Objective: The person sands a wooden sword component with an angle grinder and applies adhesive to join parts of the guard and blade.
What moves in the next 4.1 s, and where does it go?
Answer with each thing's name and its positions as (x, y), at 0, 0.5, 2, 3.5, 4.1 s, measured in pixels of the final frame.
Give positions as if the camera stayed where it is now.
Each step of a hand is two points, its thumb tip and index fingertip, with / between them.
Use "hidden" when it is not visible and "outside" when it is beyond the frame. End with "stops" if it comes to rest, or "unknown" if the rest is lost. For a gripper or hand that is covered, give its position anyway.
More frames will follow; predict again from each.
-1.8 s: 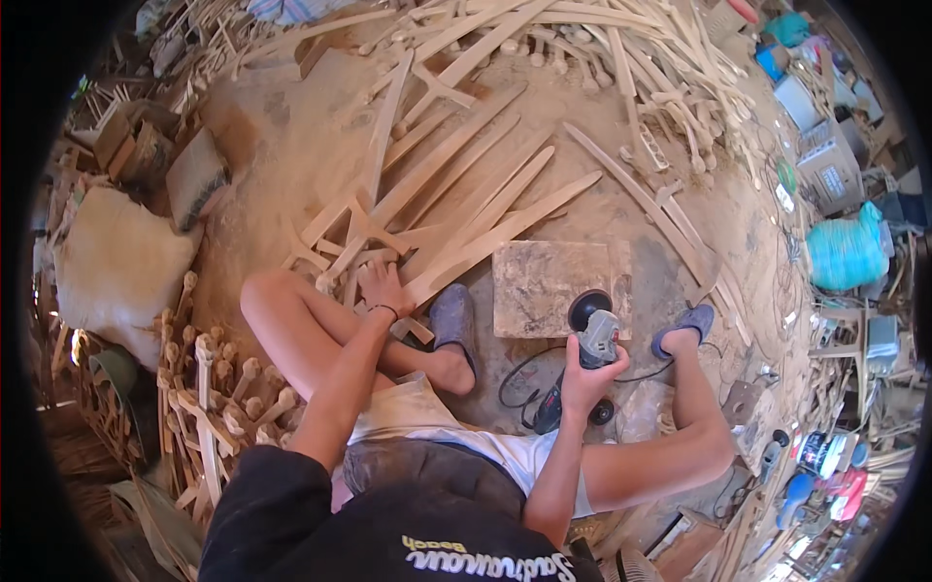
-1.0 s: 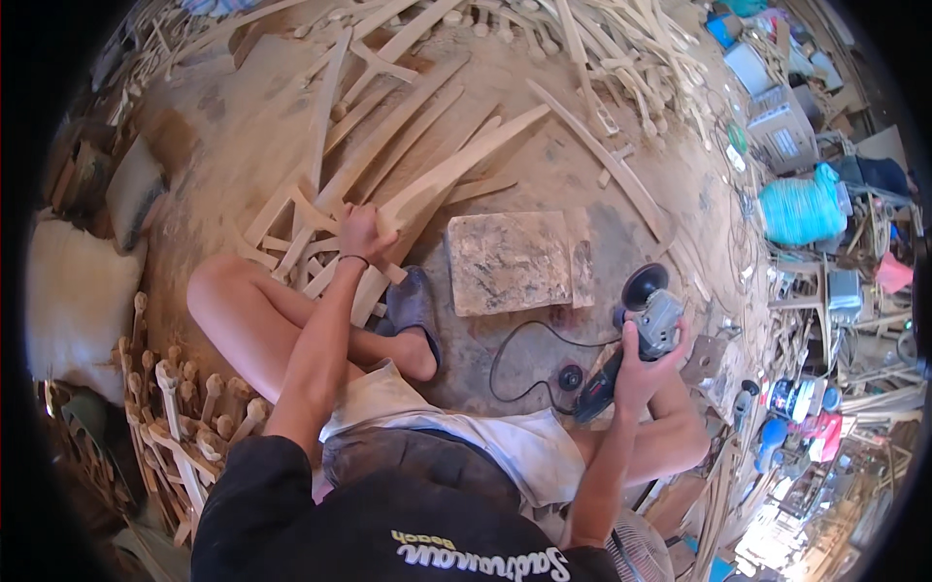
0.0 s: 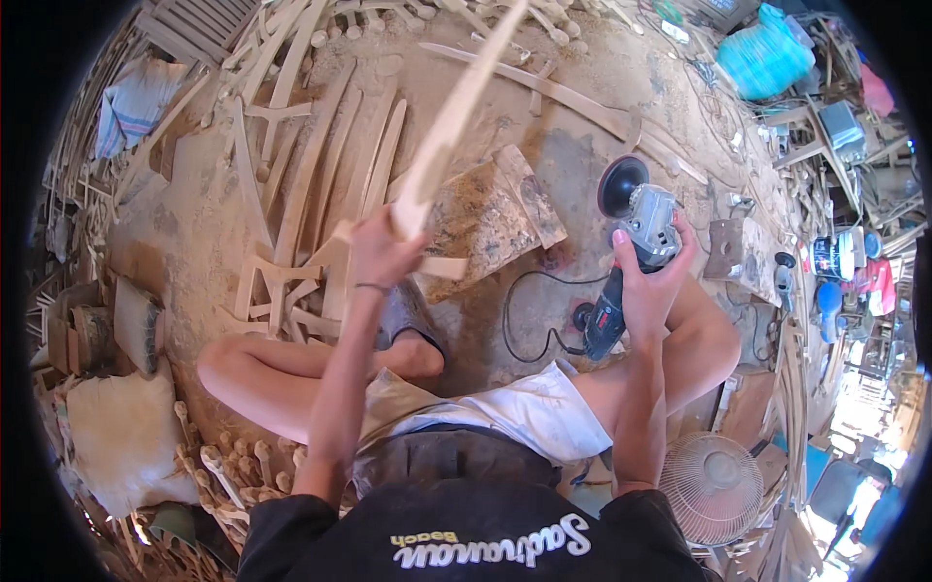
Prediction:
angle grinder: (648, 233) (634, 244) (492, 281) (543, 280) (512, 281)
wooden sword: (424, 178) (470, 200) (475, 215) (469, 226) (473, 224)
left hand: (421, 233)/(397, 208) (451, 337)/(430, 298) (505, 346)/(495, 340) stops
right hand: (619, 235)/(670, 217) (608, 245)/(657, 225) (488, 301)/(511, 259) (530, 295)/(560, 260) (500, 297)/(527, 259)

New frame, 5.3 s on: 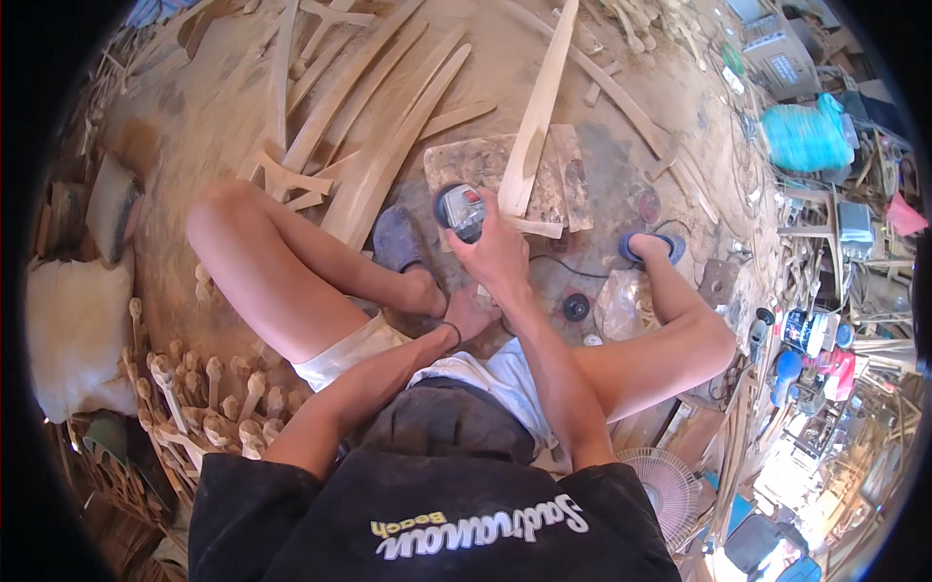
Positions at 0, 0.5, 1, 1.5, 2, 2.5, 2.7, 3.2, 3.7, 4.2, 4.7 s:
angle grinder: (465, 214) (513, 237) (584, 253) (649, 257) (583, 241) (502, 240) (536, 238) (521, 247) (495, 254) (564, 245) (563, 243)
wooden sword: (518, 182) (517, 183) (513, 181) (526, 172) (489, 179) (485, 173) (485, 180) stops
left hand: (499, 310)/(489, 302) (499, 311)/(491, 305) (496, 307)/(488, 301) (498, 318)/(501, 298) (490, 313)/(476, 303) (478, 311)/(470, 306) stops
right hand: (455, 235)/(486, 194) (501, 252)/(535, 222) (568, 256)/(605, 241) (628, 252)/(667, 248) (563, 252)/(604, 223) (494, 261)/(521, 220) (521, 253)/(554, 219) (509, 265)/(539, 228) (489, 274)/(518, 235) (547, 253)/(585, 234) (545, 254)/(582, 235)

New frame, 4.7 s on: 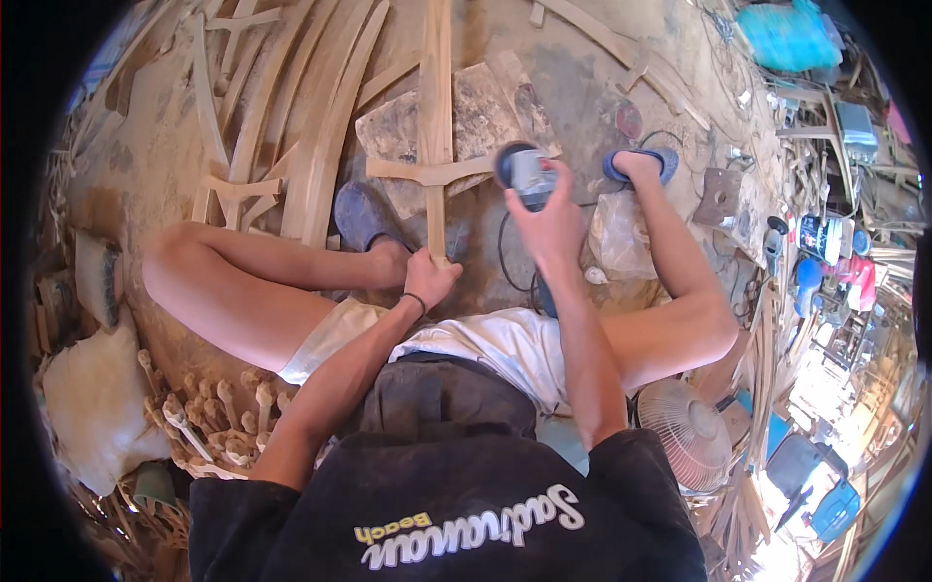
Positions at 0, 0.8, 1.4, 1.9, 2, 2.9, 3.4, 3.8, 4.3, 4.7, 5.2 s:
angle grinder: (529, 179) (513, 188) (446, 180) (403, 174) (425, 179) (410, 165) (604, 162) (616, 132) (532, 158) (493, 189) (498, 162)
wooden sword: (435, 137) (435, 138) (448, 123) (455, 119) (453, 117) (453, 120) (446, 128) (412, 159) (427, 158) stops
left hand: (457, 266)/(447, 264) (456, 266)/(447, 265) (470, 262)/(463, 261) (477, 256)/(466, 245) (477, 257)/(468, 249) (478, 256)/(469, 246) (479, 274)/(466, 258) (439, 303)/(433, 305) (428, 314)/(415, 308) stops
right hand: (510, 195)/(549, 166) (503, 202)/(542, 172) (436, 204)/(465, 157) (400, 201)/(421, 151) (419, 204)/(441, 154) (404, 190)/(432, 142) (579, 164)/(630, 151) (588, 151)/(626, 111) (521, 198)/(530, 122) (491, 228)/(495, 153) (493, 200)/(501, 131)

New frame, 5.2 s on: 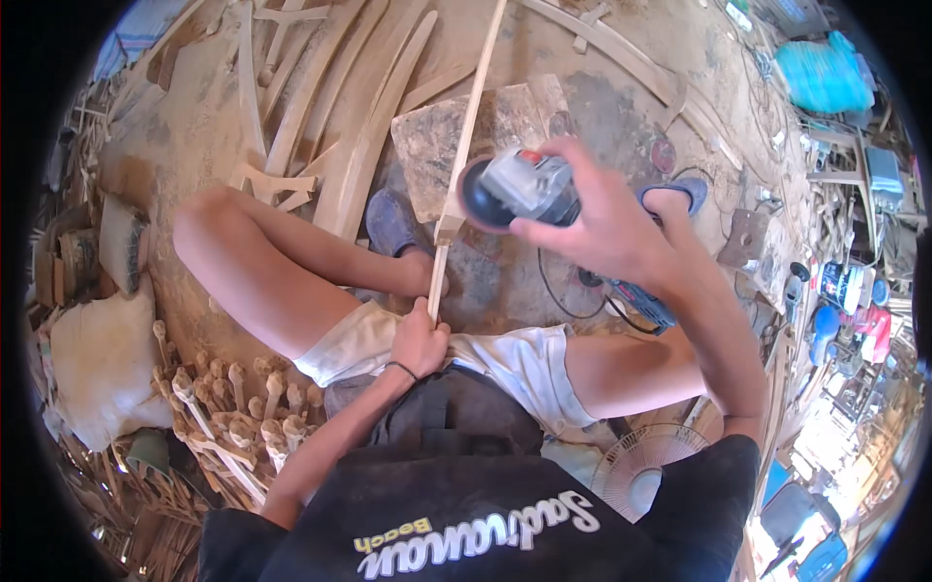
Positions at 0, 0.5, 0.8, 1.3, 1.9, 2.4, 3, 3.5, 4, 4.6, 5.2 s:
angle grinder: (530, 191) (503, 215) (556, 160) (610, 169) (514, 220) (515, 214) (557, 167) (682, 155) (749, 160) (699, 127) (614, 99)
wooden sword: (459, 175) (454, 159) (447, 177) (448, 177) (450, 168) (449, 167) (444, 177) (452, 162) (429, 8) (625, 21) (582, 35)
left hand: (441, 325)/(431, 319) (435, 324)/(426, 320) (439, 317)/(429, 312) (443, 304)/(437, 329) (448, 316)/(442, 328) (448, 318)/(438, 330) (444, 320)/(438, 325) (440, 334)/(410, 268) unknown
right hand: (521, 228)/(536, 160) (512, 246)/(527, 177) (542, 192)/(568, 130) (580, 199)/(618, 138) (513, 258)/(545, 187) (519, 249)/(552, 182) (544, 195)/(587, 140) (649, 162)/(701, 146) (720, 158)/(757, 161) (653, 154)/(763, 102) (567, 140)/(668, 53)

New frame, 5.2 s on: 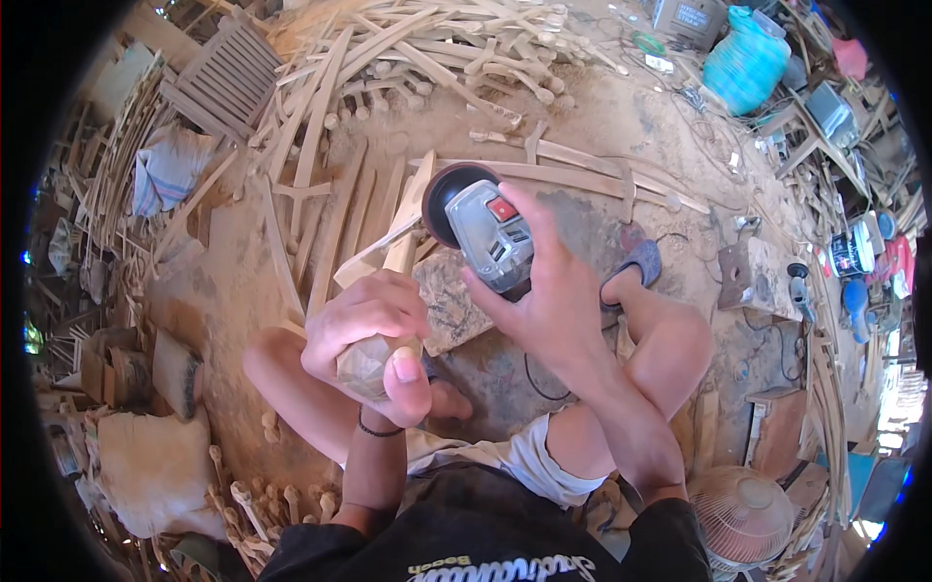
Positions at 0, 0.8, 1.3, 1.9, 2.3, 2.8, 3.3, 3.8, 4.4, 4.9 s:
wooden sword: (403, 240) (407, 252) (413, 247) (419, 251) (416, 252) (410, 254) (414, 259) (423, 255) (432, 256) (441, 254)
left hand: (416, 352)/(395, 317) (406, 364)/(390, 316) (396, 373)/(384, 330) (390, 377)/(380, 332) (394, 392)/(376, 338) (398, 384)/(383, 339) (407, 386)/(390, 335) (408, 386)/(396, 335) (404, 391)/(386, 334) (382, 379)/(378, 323)
right hand: (472, 274)/(512, 185) (466, 283)/(500, 196) (466, 282)/(503, 191) (464, 285)/(498, 195) (463, 283)/(497, 191) (467, 285)/(496, 197) (465, 288)/(497, 199) (479, 281)/(509, 199) stops

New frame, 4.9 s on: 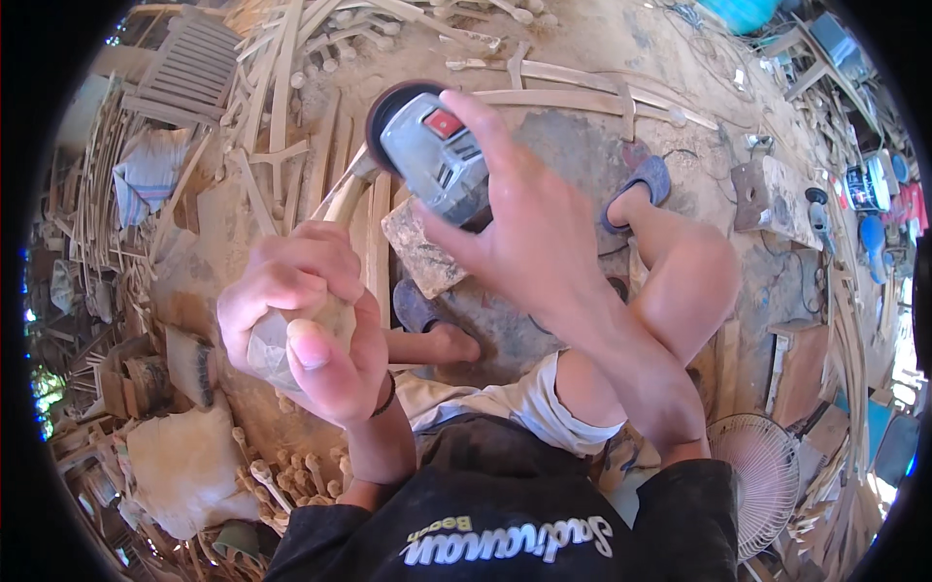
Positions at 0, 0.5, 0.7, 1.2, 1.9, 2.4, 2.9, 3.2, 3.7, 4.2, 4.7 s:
angle grinder: (435, 156) (436, 149) (501, 106) (401, 155) (419, 145) (497, 100) (532, 87) (468, 124) (404, 171) (392, 181) (401, 167)
wooden sword: (355, 178) (346, 174) (329, 167) (296, 199) (326, 182) (305, 184) (280, 178) (285, 178) (291, 181) (303, 184) (313, 172)
left hand: (298, 349)/(293, 280) (269, 339)/(276, 268) (231, 342)/(243, 273) (262, 354)/(256, 283) (281, 359)/(272, 279) (258, 361)/(252, 287) (197, 388)/(160, 271) (249, 366)/(189, 282) (236, 307)/(221, 289) (212, 282)/(220, 293) (196, 279)/(210, 287)
right hand: (437, 209)/(464, 104) (438, 200)/(467, 96) (475, 153)/(528, 60) (399, 213)/(418, 102) (422, 200)/(443, 97) (471, 145)/(521, 48) (490, 123)/(557, 42) (444, 168)/(493, 66) (403, 225)/(423, 120) (400, 232)/(413, 128) (405, 219)/(424, 116)

